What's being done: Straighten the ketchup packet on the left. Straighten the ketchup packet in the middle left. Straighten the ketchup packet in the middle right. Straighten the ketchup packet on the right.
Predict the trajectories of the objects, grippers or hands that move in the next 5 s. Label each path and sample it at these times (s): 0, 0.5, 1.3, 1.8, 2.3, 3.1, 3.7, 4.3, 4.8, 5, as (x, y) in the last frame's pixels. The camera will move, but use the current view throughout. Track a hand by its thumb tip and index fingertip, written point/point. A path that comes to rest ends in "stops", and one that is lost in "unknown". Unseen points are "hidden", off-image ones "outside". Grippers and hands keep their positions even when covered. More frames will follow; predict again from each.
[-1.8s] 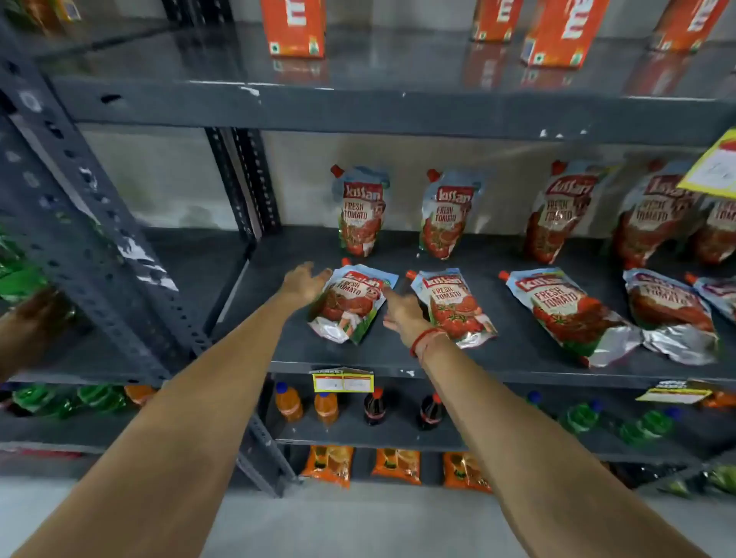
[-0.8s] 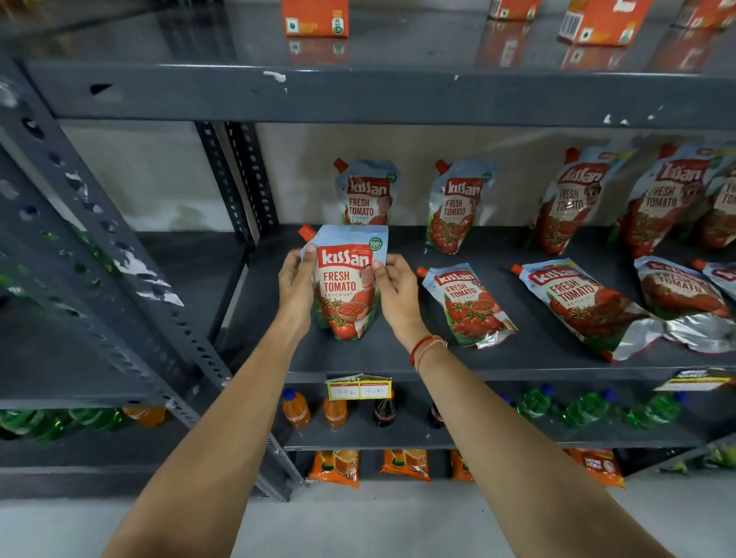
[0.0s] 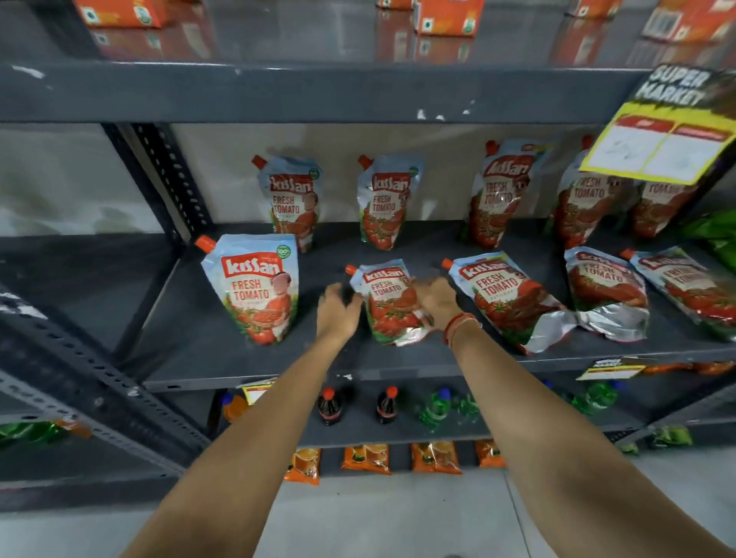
small Kissan ketchup pouch: (390, 301) (397, 285) (400, 279) (391, 280) stops
large Kissan ketchup pouch: (509, 300) (509, 300) (509, 300) (507, 300) (512, 289) (530, 256) (521, 257) stops
large Kissan ketchup pouch: (606, 292) (606, 292) (606, 292) (606, 292) (606, 292) (606, 292) (613, 292) (571, 300) (643, 241) (654, 242)
left hand: (358, 293)/(345, 288) (369, 260)/(375, 266) (370, 262)/(352, 266) (487, 278)/(457, 269) (498, 241)/(485, 253) (511, 214)/(516, 221) (635, 267)/(625, 245) (566, 259)/(539, 279) (629, 197)/(619, 197) (631, 204)/(630, 203)
right hand: (409, 276)/(414, 290) (406, 264)/(407, 271) (423, 267)/(429, 254) (519, 269)/(524, 279) (533, 254)/(534, 268) (572, 206)/(574, 212) (680, 263)/(677, 278) (622, 260)/(600, 283) (682, 189)/(687, 188) (684, 191)/(691, 191)

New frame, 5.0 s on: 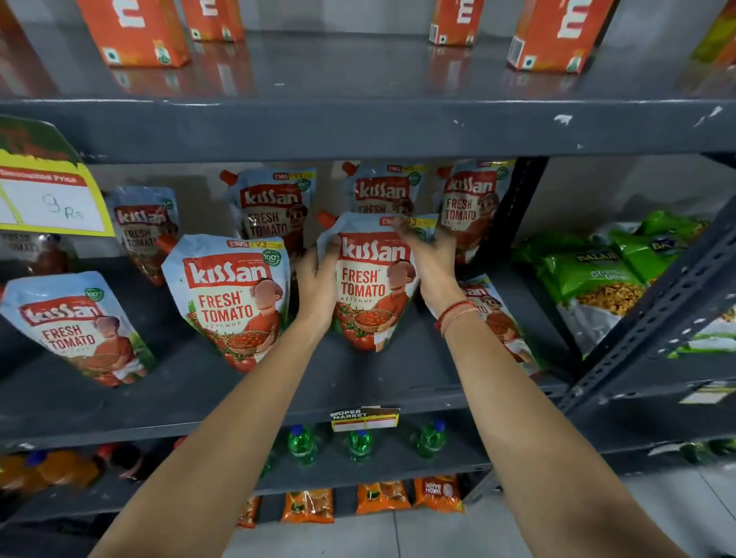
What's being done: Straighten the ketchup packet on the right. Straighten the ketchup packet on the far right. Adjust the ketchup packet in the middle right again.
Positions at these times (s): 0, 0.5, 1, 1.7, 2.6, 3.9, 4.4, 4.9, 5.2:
large Kissan ketchup pouch: (370, 280) (371, 283) (371, 283) (371, 283) (371, 283) (371, 285) (400, 307) (404, 308) (404, 314)
large Kissan ketchup pouch: (498, 321) (498, 321) (474, 330) (518, 287) (518, 301) (537, 306) stops
left hand: (335, 239)/(343, 238) (407, 352)/(375, 327) (458, 295)/(461, 309) (511, 241)/(509, 255) (505, 366)/(482, 320) (374, 358)/(355, 308) (388, 371)/(369, 337) (390, 374)/(371, 337) (357, 386)/(347, 345)
right hand: (392, 224)/(399, 224) (470, 247)/(467, 261) (482, 299)/(488, 315) (552, 242)/(555, 245) (520, 324)/(528, 312) (377, 331)/(395, 304) (413, 355)/(420, 333) (413, 357)/(421, 334) (427, 357)/(444, 354)

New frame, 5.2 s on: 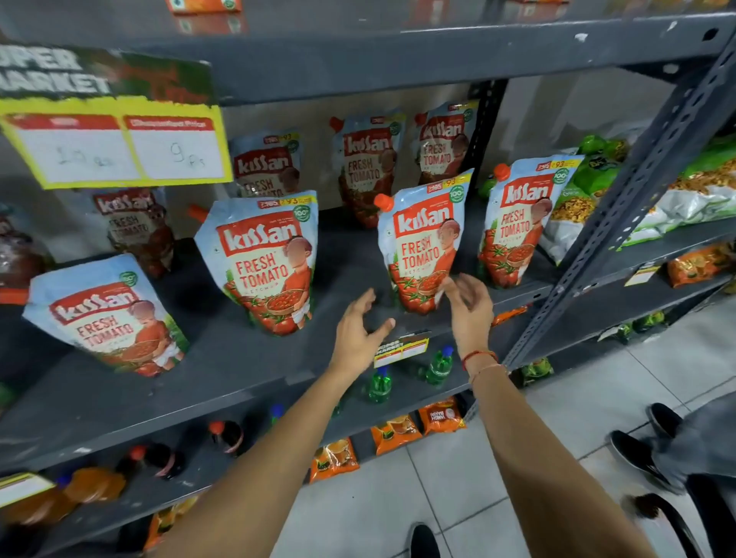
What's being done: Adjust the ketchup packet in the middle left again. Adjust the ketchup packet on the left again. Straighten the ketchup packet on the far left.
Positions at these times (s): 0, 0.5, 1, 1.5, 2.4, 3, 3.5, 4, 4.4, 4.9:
small Kissan ketchup pouch: (110, 316) (110, 316) (110, 316) (110, 316) (121, 318) (119, 341) stops
large Kissan ketchup pouch: (265, 263) (267, 266) (302, 278) (306, 279) (314, 276) stops
left hand: (393, 319)/(371, 289) (274, 322)/(242, 292) (304, 340)/(279, 306) (306, 343)/(284, 306) (98, 355)/(69, 339) (128, 387)/(119, 364) (0, 425)/(1, 416) outside outside outside
right hand: (446, 282)/(456, 278) (284, 301)/(311, 278) (317, 322)/(328, 302) (319, 324)/(332, 302) (134, 358)/(163, 321) (143, 379)/(156, 356) (118, 391)/(138, 378) outside outside outside

